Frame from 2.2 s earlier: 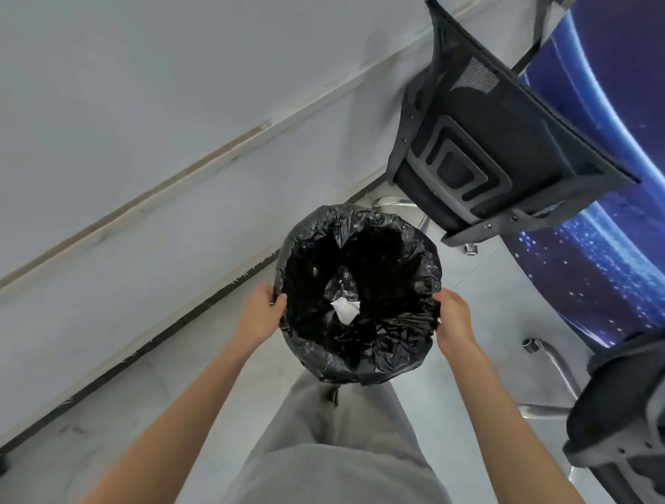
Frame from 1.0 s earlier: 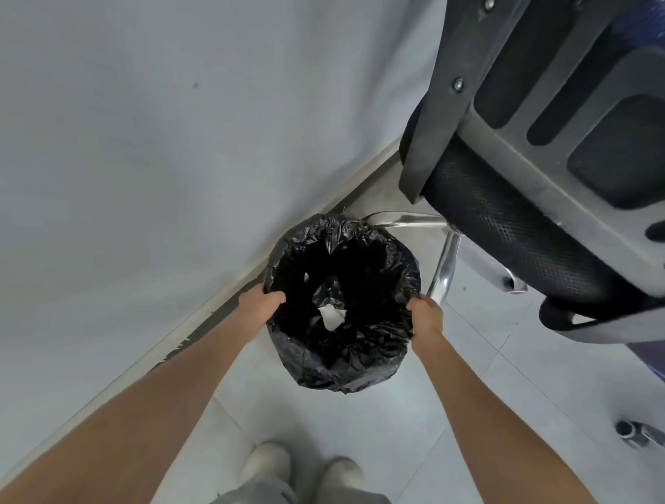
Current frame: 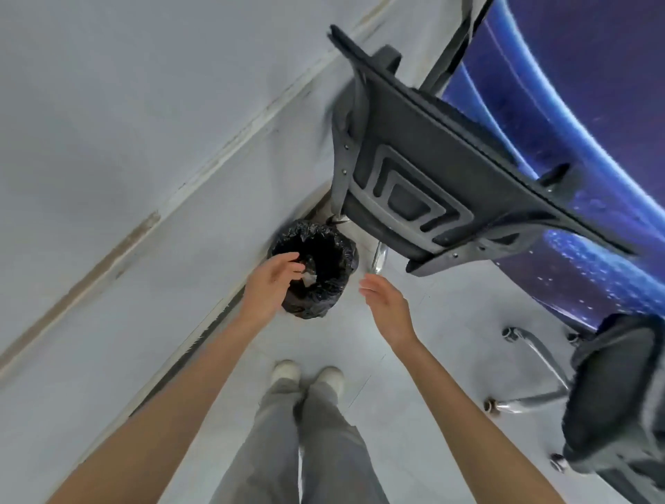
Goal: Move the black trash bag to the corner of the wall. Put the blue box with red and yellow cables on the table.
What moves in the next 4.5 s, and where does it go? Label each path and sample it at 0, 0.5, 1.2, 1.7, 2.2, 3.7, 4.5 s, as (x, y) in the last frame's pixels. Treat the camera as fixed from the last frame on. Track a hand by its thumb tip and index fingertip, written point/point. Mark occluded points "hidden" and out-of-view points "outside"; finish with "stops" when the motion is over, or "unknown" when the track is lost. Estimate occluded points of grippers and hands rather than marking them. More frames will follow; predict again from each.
left hand: (289, 269)/(301, 256) (380, 377)/(403, 384) outside outside unknown
right hand: (366, 296)/(360, 279) (466, 490)/(466, 464) outside outside outside unknown

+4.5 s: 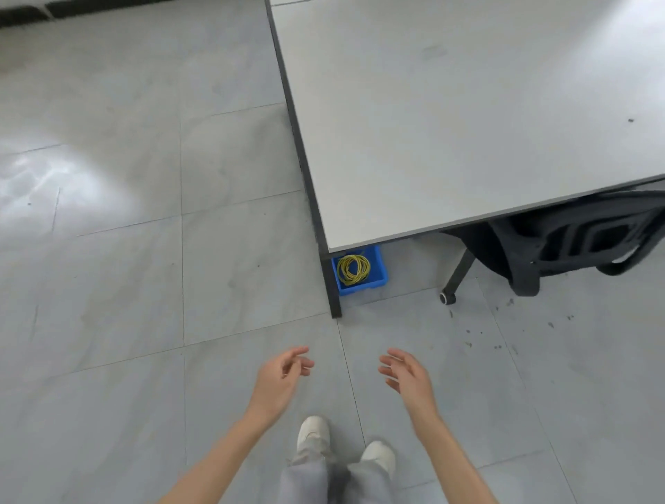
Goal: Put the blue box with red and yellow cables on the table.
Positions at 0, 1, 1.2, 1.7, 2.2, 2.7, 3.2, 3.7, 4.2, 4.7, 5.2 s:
blue box with red and yellow cables: (359, 266) (355, 250) (356, 256) (380, 307) (393, 332) (403, 338) (398, 355) (451, 417) (619, 465) (525, 223) (453, 84)
left hand: (295, 362)/(310, 352) (356, 299)/(352, 282) (353, 302)/(355, 290) (389, 372)/(399, 351) (392, 355)/(401, 352) (365, 320)/(362, 314) (357, 328)/(353, 340) (398, 361)/(387, 376) (517, 334)/(500, 379) (402, 125)/(389, 166) (348, 6)/(352, 29)
right hand: (393, 366)/(385, 355) (398, 333)/(395, 330) (398, 335)/(395, 331) (411, 342)/(410, 345) (435, 359)/(438, 365) (449, 347)/(449, 355) (451, 364)/(449, 379) (546, 458)/(535, 476) outside outside outside/(596, 47)

